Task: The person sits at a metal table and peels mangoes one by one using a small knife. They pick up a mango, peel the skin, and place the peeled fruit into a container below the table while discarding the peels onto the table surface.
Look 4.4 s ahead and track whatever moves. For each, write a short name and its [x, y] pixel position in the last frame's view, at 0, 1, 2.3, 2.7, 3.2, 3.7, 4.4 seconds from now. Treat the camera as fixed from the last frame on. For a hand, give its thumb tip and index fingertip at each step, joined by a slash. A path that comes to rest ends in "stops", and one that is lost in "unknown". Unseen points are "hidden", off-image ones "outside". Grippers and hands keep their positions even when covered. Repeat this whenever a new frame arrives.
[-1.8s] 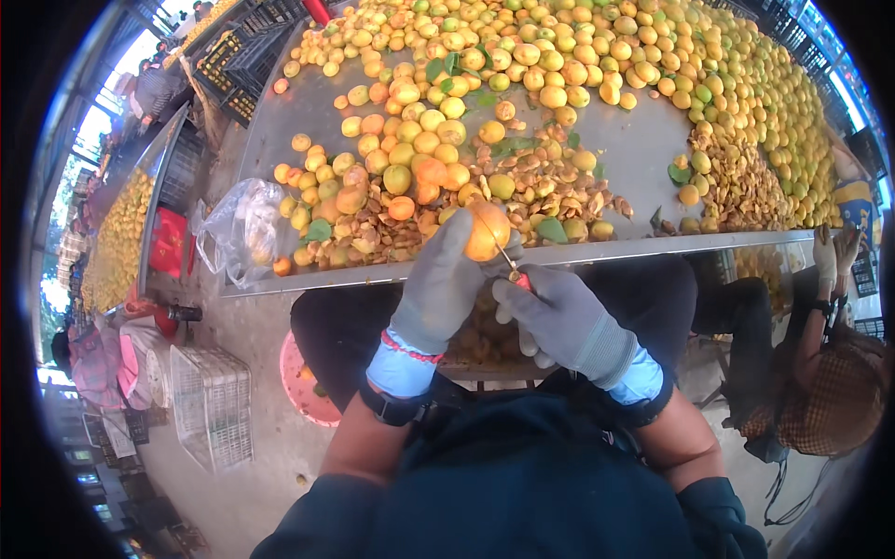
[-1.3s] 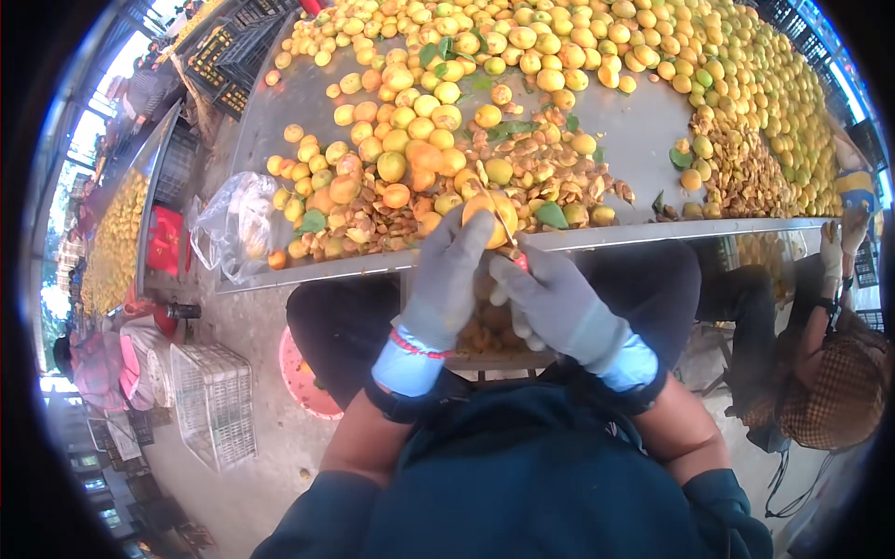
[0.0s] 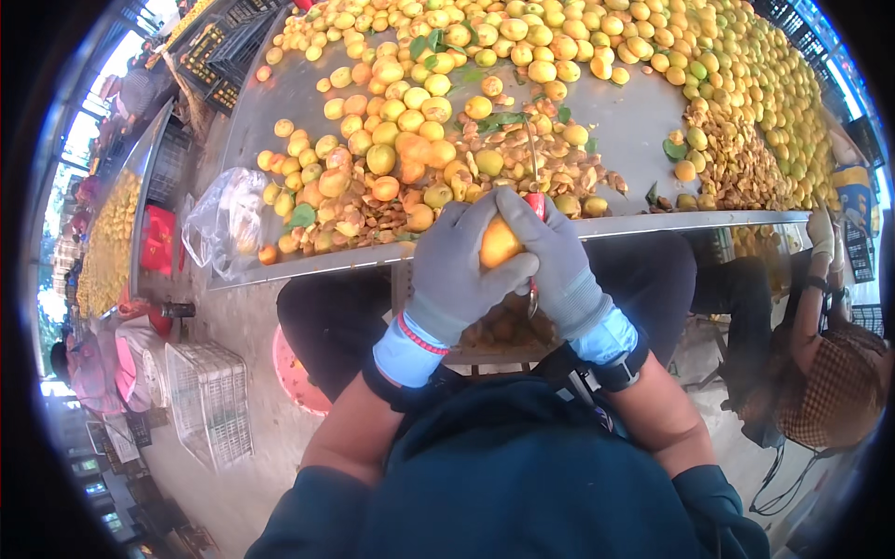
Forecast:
curved knife with red handle: [536, 196] [636, 120] [588, 105] [596, 170] [610, 195] [555, 179] [514, 237]
orange mango: [501, 243] [479, 244] [467, 142] [445, 276] hidden hidden hidden
golden yellow mango: [441, 154] [441, 154] [441, 154] [441, 154] [448, 136] [472, 159] [475, 202]
left hand: [519, 250]/[501, 199] [453, 205]/[498, 220] [452, 121]/[474, 119] [440, 254]/[446, 237] [442, 149]/[445, 123] [434, 149]/[484, 141] [416, 178]/[494, 174]
right hand: [510, 194]/[500, 224] [584, 112]/[543, 141] [556, 98]/[543, 109] [556, 164]/[542, 173] [573, 190]/[553, 200] [531, 193]/[533, 214] [502, 249]/[501, 291]

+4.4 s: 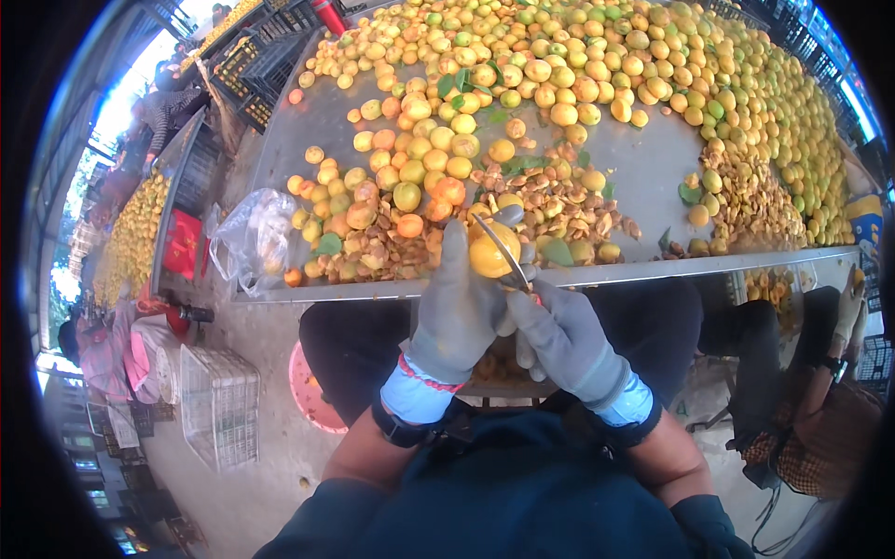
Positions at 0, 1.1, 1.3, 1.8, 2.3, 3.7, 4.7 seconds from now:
curved knife with red handle: [527, 285] [525, 299] [520, 304] [531, 292] [522, 295] [512, 282] [510, 271]
left hand: [441, 225]/[513, 222] [443, 239]/[504, 243] [435, 239]/[505, 243] [434, 234]/[514, 231] [446, 254]/[507, 231] [472, 237]/[505, 215] [492, 225]/[504, 235]
right hand: [515, 297]/[513, 333] [509, 315]/[512, 341] [506, 318]/[504, 347] [529, 304]/[504, 350] [521, 310]/[505, 362] [491, 291]/[499, 336] [493, 284]/[512, 296]

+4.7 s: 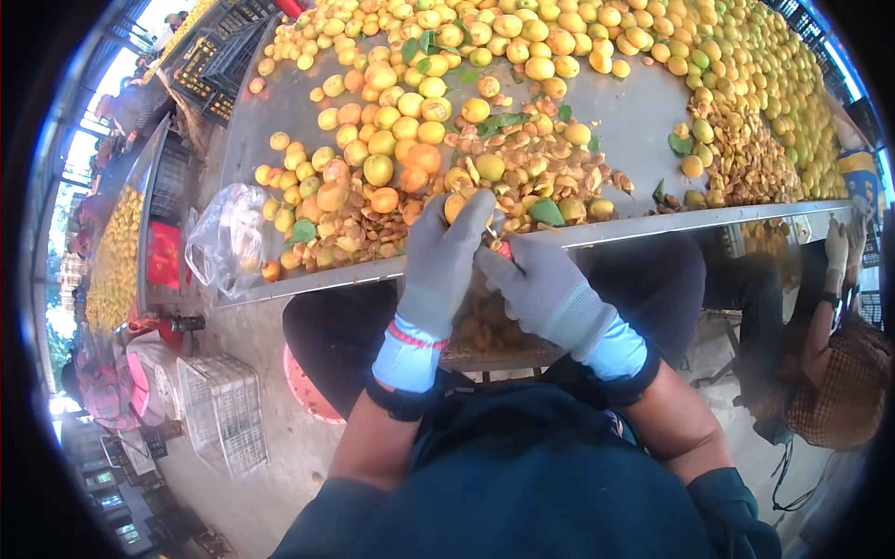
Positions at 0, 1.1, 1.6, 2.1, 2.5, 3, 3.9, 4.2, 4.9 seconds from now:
curved knife with red handle: [496, 239] [632, 193] [673, 121] [680, 127] [676, 130] [543, 156] [612, 147] [608, 167] hidden
golden yellow mango: [466, 211] [496, 157] [533, 171] [543, 228] [540, 244] [526, 193] hidden hidden hidden
small yellow-green mango: [489, 166] [489, 166] [489, 166] [489, 166] [489, 166] [489, 166] [489, 166] [491, 163] [462, 216]
left hand: [472, 191]/[486, 201] [513, 153]/[488, 135] [536, 166]/[532, 155] [546, 202]/[537, 178] [538, 204]/[524, 180] [511, 132]/[513, 155] [453, 196]/[456, 169] [484, 173]/[494, 149] [431, 202]/[483, 183]
right hand: [479, 255]/[501, 265] [611, 189]/[589, 201] [649, 98]/[624, 130] [643, 103]/[606, 130] [620, 110]/[574, 137] [598, 73]/[571, 100] [587, 146]/[573, 150] [584, 168]/[569, 173] [544, 231]/[527, 265]

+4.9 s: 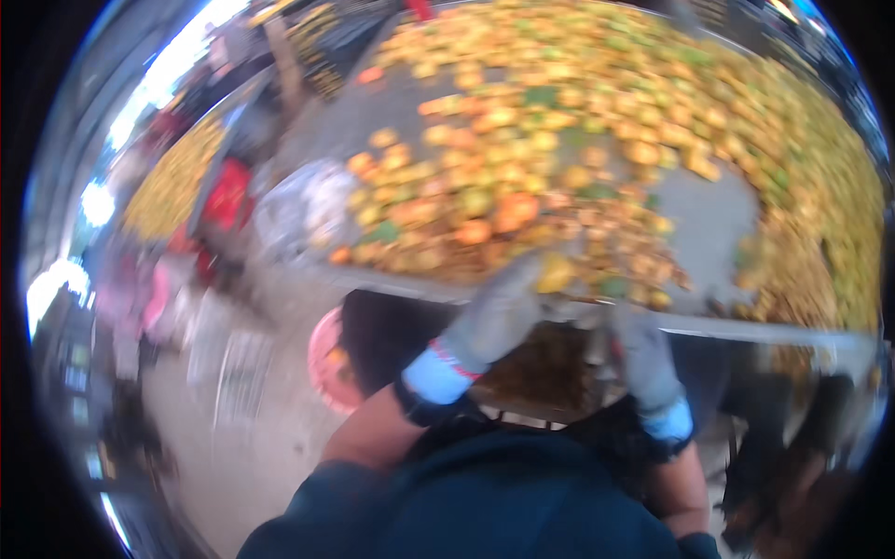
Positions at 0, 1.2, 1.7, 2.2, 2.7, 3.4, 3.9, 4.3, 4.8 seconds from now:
curved knife with red handle: hidden [552, 329] [553, 307] [551, 299] [558, 298] [567, 298] [568, 295] [667, 291] [640, 251]
small yellow-green mango: [552, 273] [529, 291] [535, 279] [533, 269] [551, 273] [560, 270] [564, 262] [585, 295] [597, 290]
left hand: [534, 253]/[578, 249] [528, 293]/[533, 256] [526, 269]/[552, 260] [509, 244]/[548, 241] [536, 249]/[570, 265] [544, 259]/[570, 256] [556, 243]/[575, 241] [604, 318]/[601, 252] [623, 322]/[615, 262]
right hand: [617, 308]/[590, 330] [526, 338]/[536, 338] [533, 319]/[537, 341] [529, 312]/[536, 344] [540, 307]/[563, 318] [552, 305]/[564, 322] [551, 306]/[549, 329] [652, 286]/[632, 302] [618, 254]/[588, 264]

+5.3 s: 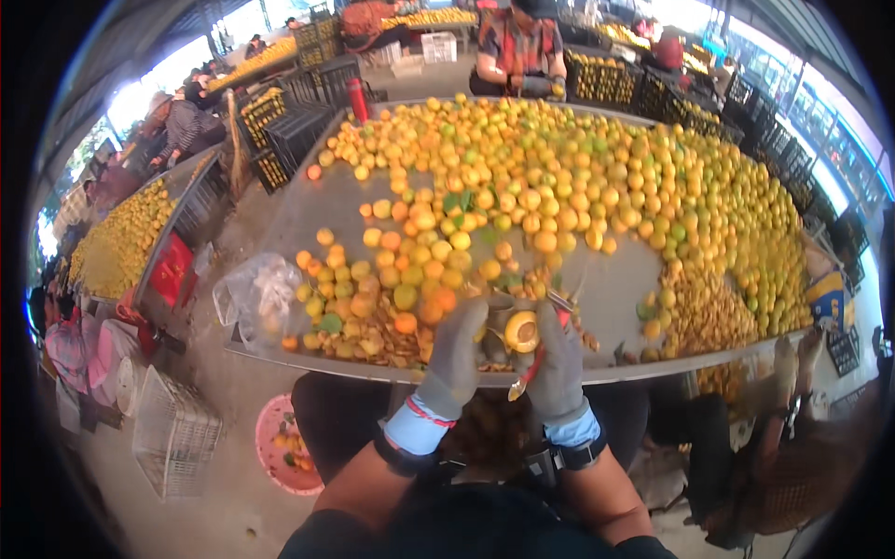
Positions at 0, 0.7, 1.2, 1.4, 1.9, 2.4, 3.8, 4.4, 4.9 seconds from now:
curved knife with red handle: [568, 307] [621, 305] [582, 278] [586, 274] [618, 288] [602, 327] [520, 381] [482, 371] [499, 367]
small yellow-green mango: [519, 331] [510, 366] [505, 350] [508, 344] [464, 322] hidden hidden hidden hidden
yellow-orange mango: [489, 270] [489, 270] [489, 270] [489, 270] [489, 270] [489, 270] [502, 346] [488, 346] [490, 338]
left hand: [476, 303]/[509, 306] [504, 346]/[519, 345] [502, 337]/[505, 336] [500, 320]/[509, 326] [471, 325]/[476, 307] [491, 264]/[480, 261] [500, 363]/[502, 320] [471, 322]/[491, 323] [464, 318]/[504, 322]
right hand: [548, 309]/[519, 313] [592, 286]/[559, 313] [557, 267]/[538, 306] [577, 260]/[554, 282] [604, 277]/[589, 293] [588, 317]/[568, 334] [511, 397]/[492, 389] [477, 378]/[481, 386] [488, 380]/[489, 393]

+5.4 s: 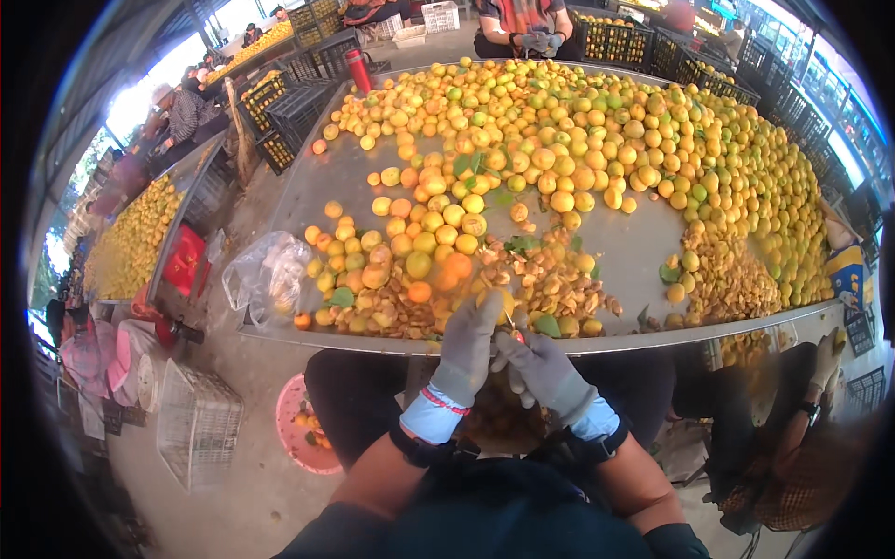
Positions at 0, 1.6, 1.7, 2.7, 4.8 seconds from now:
curved knife with red handle: [513, 328] [557, 290] [581, 279] [556, 266] [596, 280]
yellow-orange mango: [496, 305] [502, 329] [502, 329] [531, 281] hidden
left hand: [487, 295]/[506, 303] [495, 316]/[516, 312] [494, 316]/[513, 307] [519, 263]/[526, 267] [451, 290]/[446, 265]
right hand: [504, 338]/[500, 367] [536, 298]/[530, 302] [563, 280]/[549, 288] [597, 222]/[577, 232] [575, 286]/[569, 279]

